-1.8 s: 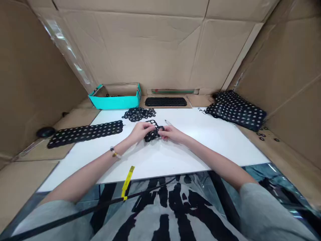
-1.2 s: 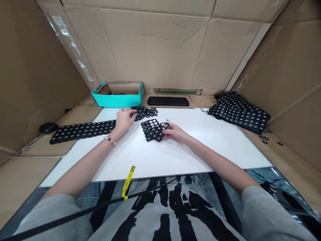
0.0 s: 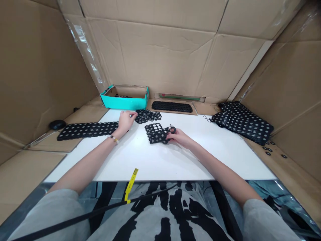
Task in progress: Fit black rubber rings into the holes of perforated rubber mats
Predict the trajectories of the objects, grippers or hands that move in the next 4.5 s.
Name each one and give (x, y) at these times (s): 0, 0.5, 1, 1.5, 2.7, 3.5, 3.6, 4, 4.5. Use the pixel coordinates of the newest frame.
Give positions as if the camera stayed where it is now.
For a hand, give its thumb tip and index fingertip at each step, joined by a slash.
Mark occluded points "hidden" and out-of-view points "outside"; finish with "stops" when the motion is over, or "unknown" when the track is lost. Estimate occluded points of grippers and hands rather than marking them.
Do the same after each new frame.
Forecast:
left hand: (137, 114)/(138, 115) (167, 141)/(162, 137) (142, 116)/(144, 117) (164, 136)/(161, 134) (159, 131)/(159, 132) (164, 142)/(159, 139) (164, 141)/(160, 140) (142, 116)/(142, 118) (159, 137)/(157, 136)
right hand: (166, 138)/(171, 134) (168, 139)/(168, 130) (168, 138)/(167, 131) (167, 139)/(167, 129) (164, 136)/(166, 132) stops

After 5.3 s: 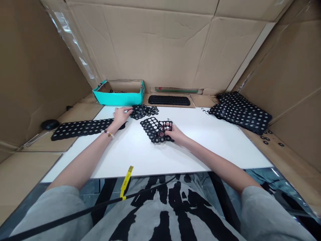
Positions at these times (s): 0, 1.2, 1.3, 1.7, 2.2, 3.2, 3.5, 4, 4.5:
small black perforated rubber mat: (156, 130) (161, 127) (161, 127) (160, 127) (159, 128) (163, 129) (158, 130) (163, 128) (162, 129)
left hand: (134, 111)/(134, 109) (157, 132)/(159, 132) (156, 131)/(158, 132) (154, 128)/(154, 129) (142, 116)/(143, 114) (156, 125)/(156, 126) (135, 110)/(136, 109) (162, 133)/(159, 131) (140, 110)/(140, 110)

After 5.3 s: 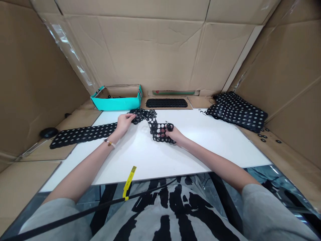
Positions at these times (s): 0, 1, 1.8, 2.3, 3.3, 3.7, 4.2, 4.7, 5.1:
small black perforated rubber mat: (161, 132) (163, 130) (168, 127) (166, 128) (164, 130) stops
left hand: (137, 116)/(137, 117) (156, 129)/(153, 125) (149, 127)/(150, 123) (139, 118)/(139, 110) (146, 123)/(147, 121) (154, 129)/(155, 131) (157, 130)/(154, 130) stops
right hand: (164, 135)/(163, 130) (159, 132)/(160, 128) (167, 129)/(167, 124) (165, 131)/(164, 125) (167, 134)/(165, 128) (165, 135)/(162, 130) (163, 134)/(159, 128) (163, 137)/(157, 130) (163, 137)/(157, 130)

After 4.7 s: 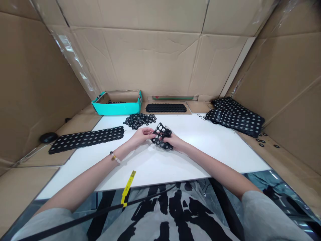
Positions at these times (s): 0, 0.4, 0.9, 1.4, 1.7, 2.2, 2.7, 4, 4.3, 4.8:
left hand: (157, 136)/(154, 132) (157, 135)/(155, 133) (140, 121)/(140, 122) (156, 134)/(156, 133) (148, 125)/(148, 128) (143, 124)/(145, 124) (154, 133)/(153, 134) (135, 118)/(136, 119) (150, 127)/(147, 129) (144, 123)/(147, 127)
right hand: (163, 142)/(157, 135) (163, 142)/(157, 135) (165, 139)/(160, 132) (168, 137)/(163, 128) (165, 139)/(161, 132) (167, 137)/(163, 130) (166, 137)/(163, 129) (164, 139)/(160, 133) (164, 136)/(161, 131) (161, 136)/(162, 131)

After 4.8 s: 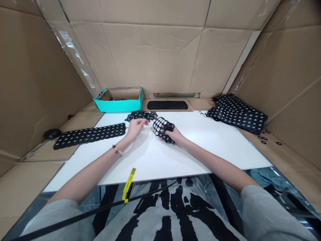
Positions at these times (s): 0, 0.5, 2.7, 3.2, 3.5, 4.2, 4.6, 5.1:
left hand: (146, 120)/(148, 124) (156, 129)/(155, 127) (136, 116)/(138, 114) (160, 133)/(160, 129) (160, 134)/(160, 134) unknown

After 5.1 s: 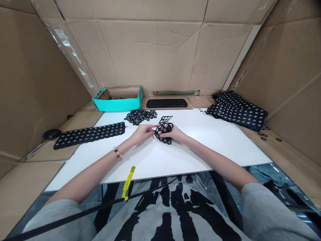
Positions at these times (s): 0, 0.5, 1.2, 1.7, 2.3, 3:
left hand: (154, 132)/(158, 126) (133, 115)/(134, 114) (154, 129)/(154, 126) (126, 115)/(125, 112) (124, 124)/(123, 124) (129, 122)/(129, 121)

